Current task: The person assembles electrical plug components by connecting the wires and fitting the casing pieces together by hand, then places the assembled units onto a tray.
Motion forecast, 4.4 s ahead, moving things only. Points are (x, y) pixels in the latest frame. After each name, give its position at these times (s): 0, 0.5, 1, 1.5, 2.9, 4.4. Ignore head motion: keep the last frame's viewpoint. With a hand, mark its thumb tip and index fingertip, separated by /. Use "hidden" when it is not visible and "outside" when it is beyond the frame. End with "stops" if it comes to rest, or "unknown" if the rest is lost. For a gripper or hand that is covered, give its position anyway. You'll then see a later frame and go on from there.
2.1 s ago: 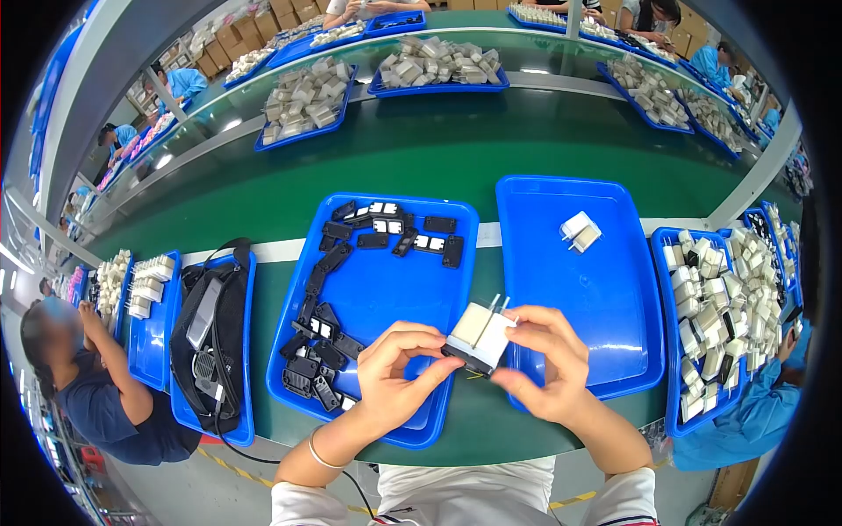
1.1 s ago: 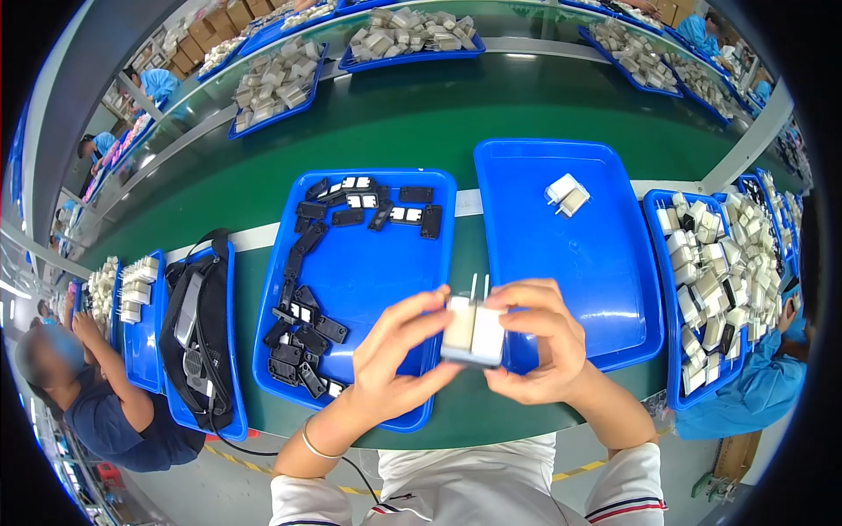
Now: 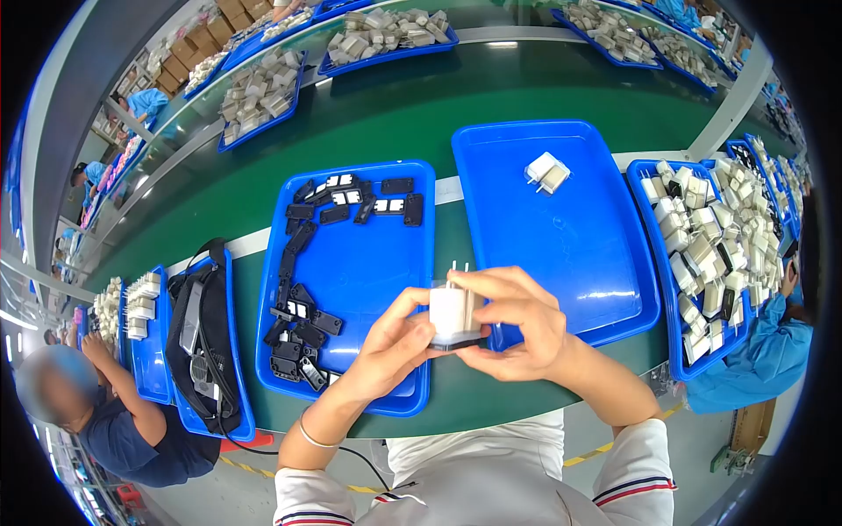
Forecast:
white plug adapter with black end cap: (457, 317) (460, 301) (474, 298) (476, 286) hidden hidden
white plug adapter with yellow wires: (547, 172) (547, 172) (547, 172) (547, 172) (539, 168) (439, 305)
left hand: (425, 325)/(448, 296) (416, 318)/(429, 284) (436, 347)/(440, 303) (449, 343)/(459, 314) (432, 333)/(439, 323) (418, 328)/(411, 322)
right hand: (460, 342)/(480, 307) (455, 342)/(481, 259) (468, 341)/(499, 252) (482, 332)/(490, 234) (521, 184)/(535, 158) (471, 295)/(434, 282)

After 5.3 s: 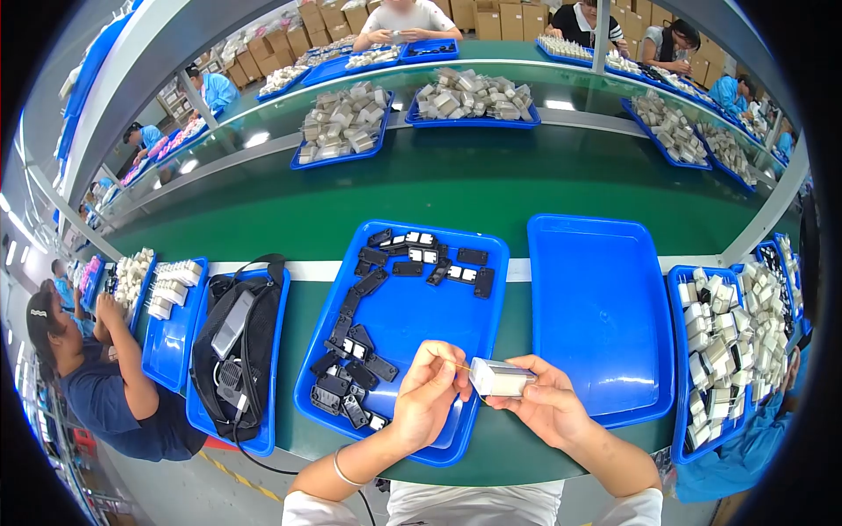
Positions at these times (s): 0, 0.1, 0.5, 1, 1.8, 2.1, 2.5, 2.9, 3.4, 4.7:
white plug adapter with yellow wires: (501, 379) (501, 379) (502, 386) (504, 386) (518, 366) (516, 369) (511, 375) (525, 369) (536, 363) (554, 362)
black end cap with white inserts: (438, 274) (438, 274) (438, 274) (438, 274) (438, 274) (438, 274) (438, 274) (438, 274) (436, 291) (460, 344)
left hand: (449, 362)/(452, 360) (447, 362)/(451, 360) (489, 399)/(488, 368) (488, 408)/(494, 389) (468, 370)/(471, 372) (459, 366)/(459, 350) (458, 360)/(457, 356) (424, 299)/(441, 266) (435, 307)/(451, 280) (474, 374)/(450, 320)
right hand: (525, 388)/(507, 362) (526, 387)/(507, 362) (524, 388)/(511, 365) (526, 386)/(510, 366) (531, 397)/(539, 339) (529, 402)/(534, 341) (528, 406)/(530, 345) (545, 395)/(542, 338) (557, 384)/(553, 325) (571, 385)/(574, 331)

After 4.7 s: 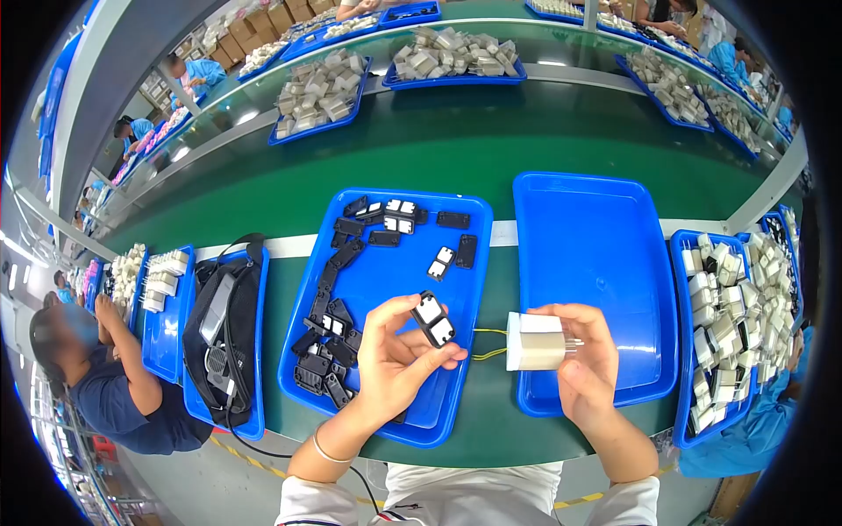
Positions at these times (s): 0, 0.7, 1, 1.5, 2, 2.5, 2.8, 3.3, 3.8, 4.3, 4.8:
white plug adapter with yellow wires: (537, 342) (534, 355) (532, 357) (541, 353) (541, 365) (551, 347) (535, 333) (545, 368) (538, 372) stops
black end cap with white inserts: (433, 320) (483, 360) (490, 372) (476, 372) (455, 363) (450, 351) (448, 351) (453, 360) stops
left hand: (449, 353)/(417, 295) (459, 369)/(468, 358) (482, 394)/(487, 375) (476, 409)/(469, 351) (463, 410)/(433, 350) (449, 401)/(444, 342) (456, 399)/(442, 341) (468, 397)/(438, 366) unknown
right hand: (555, 371)/(561, 306) (586, 351)/(533, 311) (579, 358)/(529, 316) (585, 368)/(545, 311) (554, 406)/(571, 329) (590, 325)/(567, 308) (559, 353)/(544, 294) (532, 412)/(552, 331) (523, 415)/(545, 337) stops

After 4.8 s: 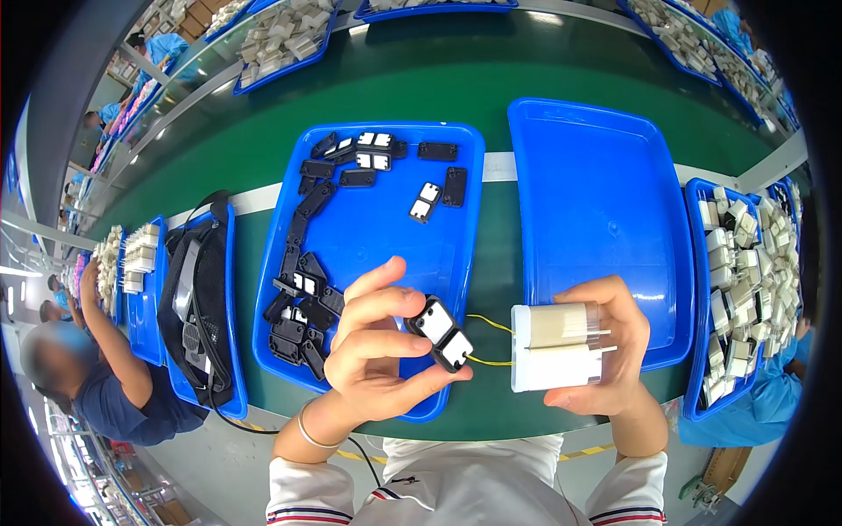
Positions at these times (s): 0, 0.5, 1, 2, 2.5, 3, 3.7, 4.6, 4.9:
white plug adapter with yellow wires: (553, 347) (543, 355) (543, 351) (545, 351) (544, 349) (543, 347) (527, 343) (511, 343) (510, 343)
black end cap with white inserts: (442, 334) (455, 331) (460, 336) (461, 339) (462, 339) (473, 343) stops
left hand: (465, 377)/(426, 344) (471, 374)/(431, 320) (471, 378)/(425, 317) (469, 383)/(417, 317) (470, 382)/(419, 322) (479, 382)/(453, 320) (481, 389)/(457, 315) (472, 389)/(472, 317) (473, 384)/(476, 315)
right hand: (533, 401)/(563, 298) (522, 400)/(570, 305) (522, 401)/(564, 300) (524, 402)/(561, 297) (523, 401)/(560, 295) (525, 392)/(560, 295) (518, 387)/(541, 295) (505, 390)/(517, 299) (504, 385)/(518, 301)

